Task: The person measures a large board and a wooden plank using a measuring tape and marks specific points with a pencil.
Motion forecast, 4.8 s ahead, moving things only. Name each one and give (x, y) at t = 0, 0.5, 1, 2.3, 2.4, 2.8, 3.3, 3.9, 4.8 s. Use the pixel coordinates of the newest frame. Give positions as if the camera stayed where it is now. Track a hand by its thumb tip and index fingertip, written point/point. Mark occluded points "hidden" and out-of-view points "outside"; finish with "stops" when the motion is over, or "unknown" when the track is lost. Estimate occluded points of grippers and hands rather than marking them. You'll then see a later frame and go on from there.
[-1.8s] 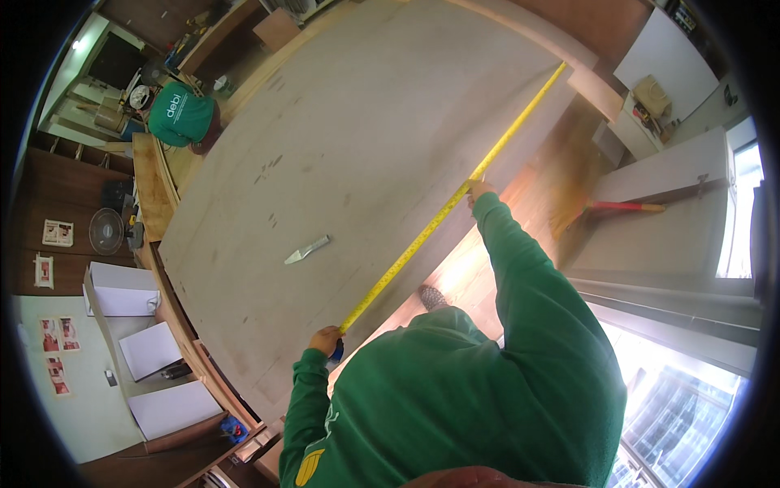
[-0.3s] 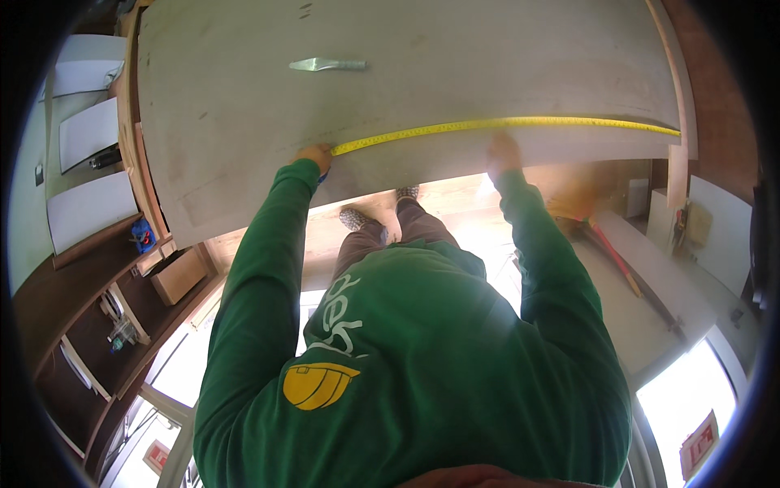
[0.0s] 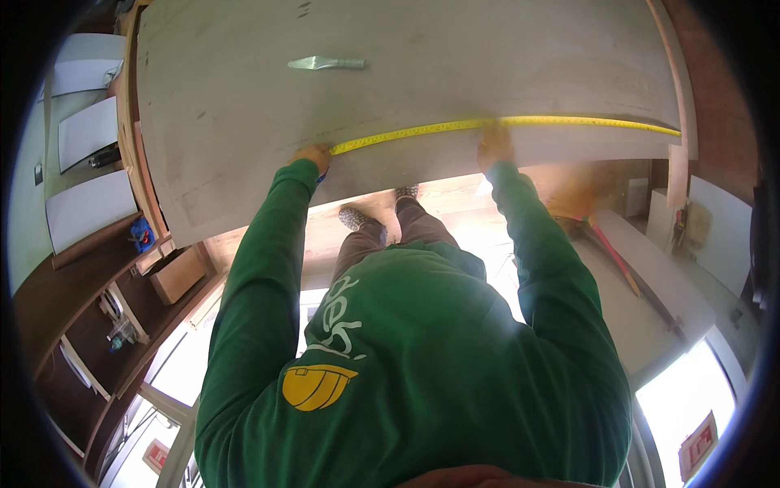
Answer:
blue tape measure with yellow blade: (322, 174) (321, 171) (258, 188) (192, 229) (194, 229) (218, 213) (205, 216) (214, 219) (218, 222)
left hand: (326, 151)/(324, 151) (328, 150)/(327, 152) (271, 172)/(270, 174) (198, 206)/(197, 211) (198, 205)/(198, 209) (219, 199)/(220, 194) (215, 201)/(212, 205) (222, 200)/(218, 208) (223, 199)/(222, 204)
right hand: (480, 142)/(484, 122) (482, 138)/(486, 120) (490, 138)/(493, 122) (558, 142)/(543, 122) (557, 141)/(543, 121) (534, 145)/(536, 134) (492, 133)/(499, 122) (502, 138)/(512, 138) (303, 162)/(311, 162)

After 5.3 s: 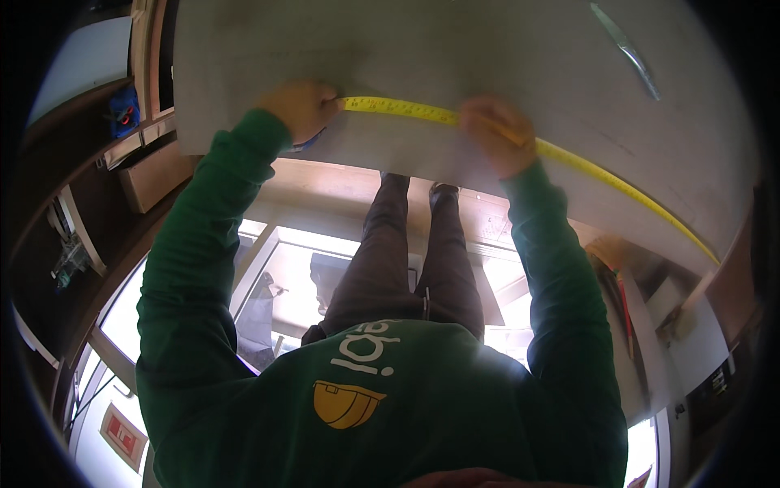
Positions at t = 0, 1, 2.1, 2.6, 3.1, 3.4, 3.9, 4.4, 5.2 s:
blue tape measure with yellow blade: (306, 142) (307, 144) (306, 143) (307, 144) (307, 144) (306, 145) (306, 144) (307, 157) (288, 316)
orange-yellow pencil: (506, 132) (495, 116) (496, 119) (496, 119) (495, 121) (496, 122) (497, 121) (553, 201) (596, 290)
left hand: (340, 101)/(326, 105) (338, 102)/(327, 105) (339, 101)/(326, 105) (337, 101)/(325, 107) (338, 102)/(326, 108) (339, 101)/(324, 107) (339, 101)/(323, 106) (336, 119)/(325, 125) (306, 293)/(305, 290)
right hand: (469, 119)/(467, 111) (466, 111)/(467, 105) (464, 113)/(464, 114) (465, 114)/(464, 113) (466, 114)/(465, 113) (466, 114)/(465, 113) (467, 115)/(464, 112) (563, 200)/(545, 195) (602, 271)/(593, 259)

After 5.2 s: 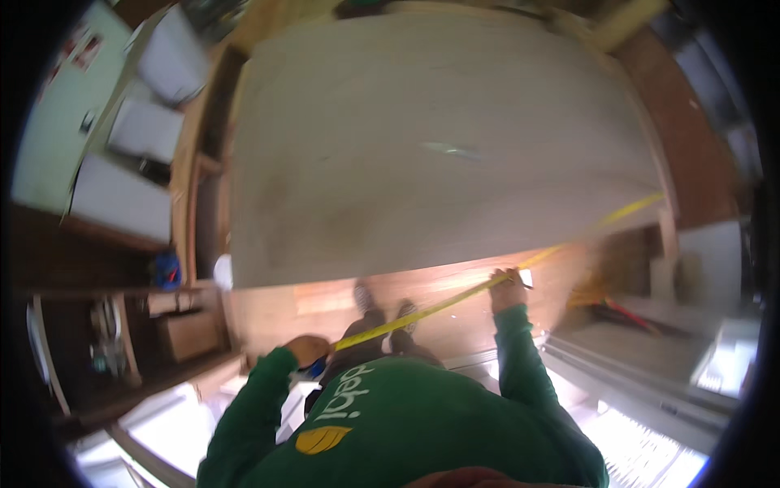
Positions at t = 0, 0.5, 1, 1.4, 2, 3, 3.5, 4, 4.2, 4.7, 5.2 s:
blue tape measure with yellow blade: (316, 367) (252, 385) (203, 350) (169, 326) (173, 235) (256, 104) (311, 72) (321, 75) stops
orange-yellow pencil: (523, 284) (486, 289) (438, 293) hidden hidden hidden hidden hidden hidden hidden hidden
left hand: (326, 353)/(326, 357) (272, 372)/(273, 379) (210, 343)/(213, 347) (178, 313)/(182, 320) (186, 223)/(185, 232) (271, 94)/(268, 101) (324, 63)/(318, 68) (334, 63)/(331, 70) (330, 70)/(324, 76) (336, 71)/(333, 78) (334, 70)/(332, 79)
right hand: (514, 269)/(504, 268) (461, 285)/(461, 285) (423, 277)/(420, 274) (360, 225)/(361, 224) (287, 249)/(297, 248) (223, 314)/(226, 318) (203, 305)/(205, 309) (212, 288)/(214, 291) (226, 296)/(229, 298) (227, 282)/(230, 284) (207, 235)/(210, 239)

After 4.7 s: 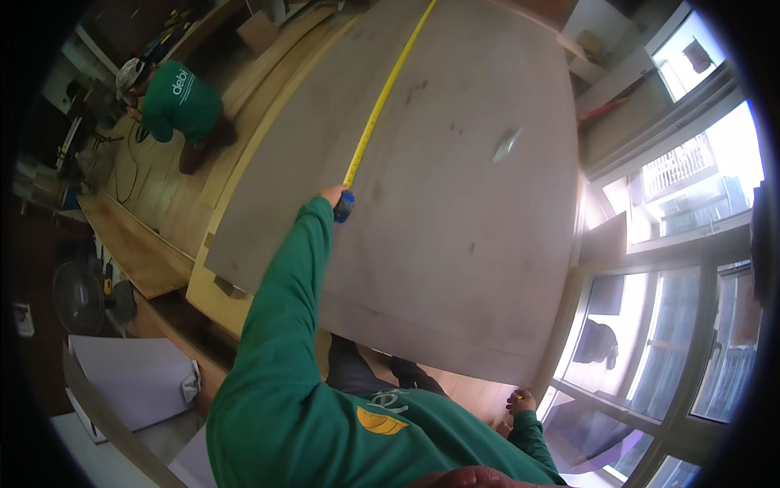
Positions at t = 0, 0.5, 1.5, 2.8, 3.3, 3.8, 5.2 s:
blue tape measure with yellow blade: (345, 206) (333, 212) (330, 225) (337, 228) (333, 227) (329, 227) (327, 219)
orange-yellow pencil: hidden hidden hidden (390, 164) (357, 141) stops
left hand: (345, 186)/(350, 195) (335, 189)/(340, 198) (331, 202)/(335, 212) (333, 208)/(333, 216) (332, 207)/(331, 216) (330, 206)/(330, 216) (327, 206)/(335, 180)
right hand: (513, 394)/(512, 393) (465, 405)/(468, 404) (462, 353)/(464, 353) (374, 166)/(378, 167) (347, 152)/(350, 151) stops

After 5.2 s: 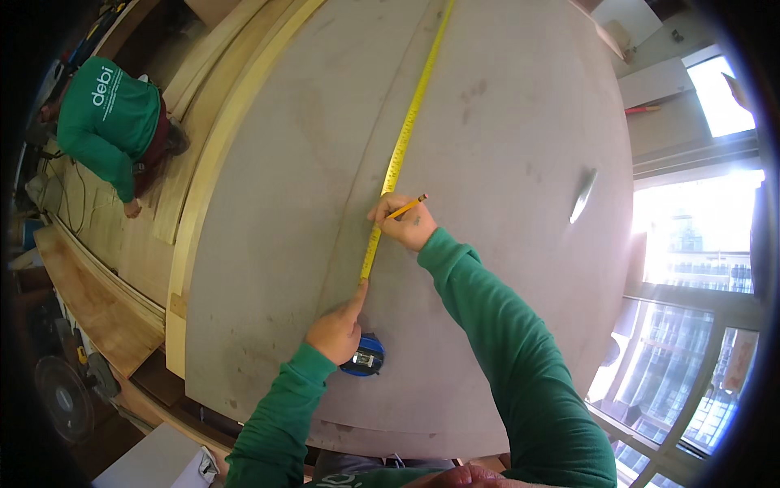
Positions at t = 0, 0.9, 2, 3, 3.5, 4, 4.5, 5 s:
orange-yellow pencil: (403, 209) (425, 236) (419, 238) (419, 237) (414, 238) (413, 239) (409, 242) (422, 242)
right hand: (385, 223)/(382, 223) (400, 238)/(402, 236) (396, 239)/(398, 237) (393, 239)/(397, 237) (390, 238)/(394, 237) (390, 238)/(392, 238) (389, 240)/(391, 239) (394, 241)/(398, 240)

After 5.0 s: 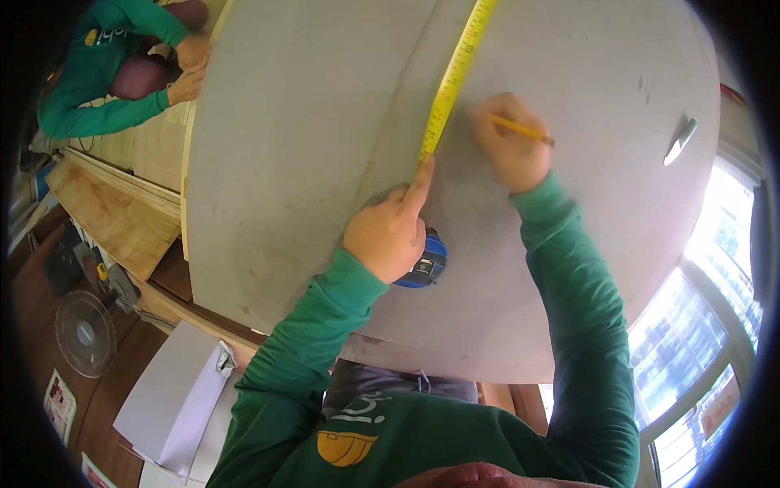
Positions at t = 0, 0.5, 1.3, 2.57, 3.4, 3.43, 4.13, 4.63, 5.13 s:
blue tape measure with yellow blade: (425, 260) (425, 260) (422, 258) (443, 272) (436, 390) (439, 396) (472, 433) (515, 432) (533, 412)
orange-yellow pencil: (517, 127) (503, 125) (487, 275) (498, 398) hidden hidden hidden hidden hidden
left hand: (406, 219)/(427, 159) (406, 219)/(427, 160) (410, 213)/(427, 155) (428, 217)/(441, 135) (475, 312)/(473, 308) (483, 305)/(480, 303) (513, 369)/(509, 372) (564, 349)/(560, 350) (546, 378)/(540, 377)
right hand: (477, 116)/(483, 115) (469, 113)/(475, 113) (461, 263)/(459, 255) (485, 393)/(482, 379) (447, 415)/(449, 396) (448, 420)/(448, 402) (472, 454)/(484, 441) (512, 440)/(518, 431) (534, 427)/(540, 419)

